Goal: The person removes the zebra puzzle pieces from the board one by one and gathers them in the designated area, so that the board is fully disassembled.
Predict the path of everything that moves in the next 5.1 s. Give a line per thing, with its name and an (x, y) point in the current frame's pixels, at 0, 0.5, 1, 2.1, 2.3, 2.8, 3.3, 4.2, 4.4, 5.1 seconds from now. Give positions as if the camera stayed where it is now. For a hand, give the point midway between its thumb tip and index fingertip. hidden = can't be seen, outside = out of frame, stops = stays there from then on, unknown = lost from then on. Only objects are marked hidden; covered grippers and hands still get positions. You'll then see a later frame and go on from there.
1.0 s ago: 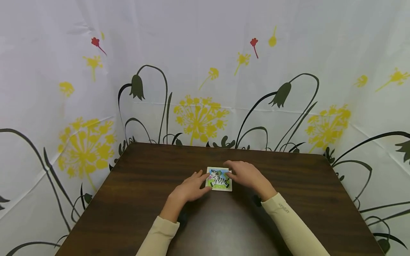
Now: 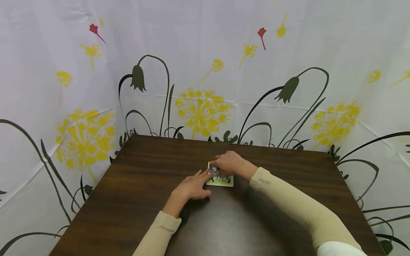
blue corner puzzle piece with zebra ear: hidden hidden hidden (213, 166) (214, 165) (214, 166) (214, 166) (216, 166) (219, 165) (235, 160)
right hand: (206, 167) (207, 166) (207, 167) (206, 162) (206, 164) (206, 166) (206, 166) (209, 163) (213, 162) (229, 157)

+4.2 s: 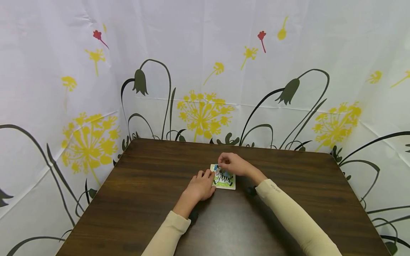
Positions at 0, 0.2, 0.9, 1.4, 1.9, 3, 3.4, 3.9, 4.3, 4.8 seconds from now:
blue corner puzzle piece with zebra ear: (218, 168) (222, 167) (238, 162) (243, 167) (243, 169) hidden hidden hidden hidden hidden
right hand: (211, 165) (215, 164) (231, 159) (236, 163) (236, 165) (213, 169) stops

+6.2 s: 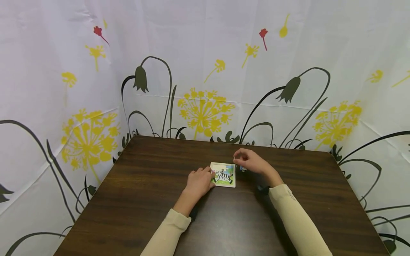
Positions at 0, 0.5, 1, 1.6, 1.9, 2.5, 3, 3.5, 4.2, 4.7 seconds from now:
blue puzzle piece with green tree: (235, 159) (247, 158) (255, 164) (255, 167) stops
right hand: (226, 159) (238, 158) (244, 164) (245, 166) (246, 167) (236, 167) (219, 170) stops

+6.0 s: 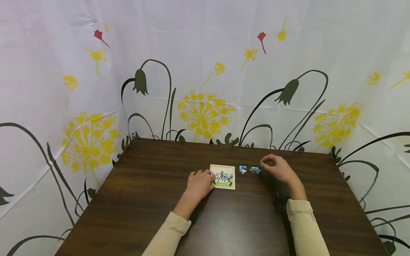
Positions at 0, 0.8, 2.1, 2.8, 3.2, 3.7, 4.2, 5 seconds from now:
right hand: (252, 162) (257, 169) (230, 168) (205, 173) (205, 174) (205, 174) (204, 174) (207, 171)

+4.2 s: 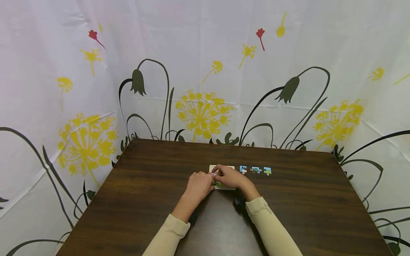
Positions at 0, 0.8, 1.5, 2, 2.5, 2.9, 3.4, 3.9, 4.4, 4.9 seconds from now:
puzzle piece with pink zebra muzzle: (215, 176) (215, 175) (218, 175) (233, 175) (242, 178) (244, 179) (244, 179) (244, 178) (244, 178) hidden
right hand: (204, 174) (207, 172) (209, 174) (225, 172) (235, 174) (236, 173) (237, 178) (236, 178) (237, 175) (222, 171)

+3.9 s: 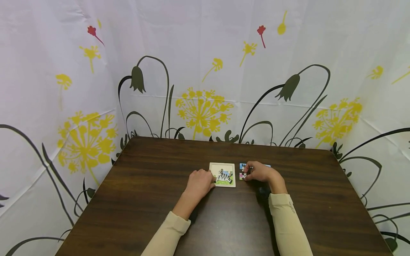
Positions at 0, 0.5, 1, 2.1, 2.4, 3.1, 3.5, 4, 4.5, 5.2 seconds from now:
puzzle piece with zebra stripes: (222, 174) (222, 174) (222, 174) (222, 173) (222, 172) (223, 171) (223, 171) (224, 175) (229, 175) (253, 177)
right hand: (236, 175) (237, 173) (222, 169) (212, 172) (212, 171) (213, 170) (213, 170) (214, 169) (222, 167) (245, 171)

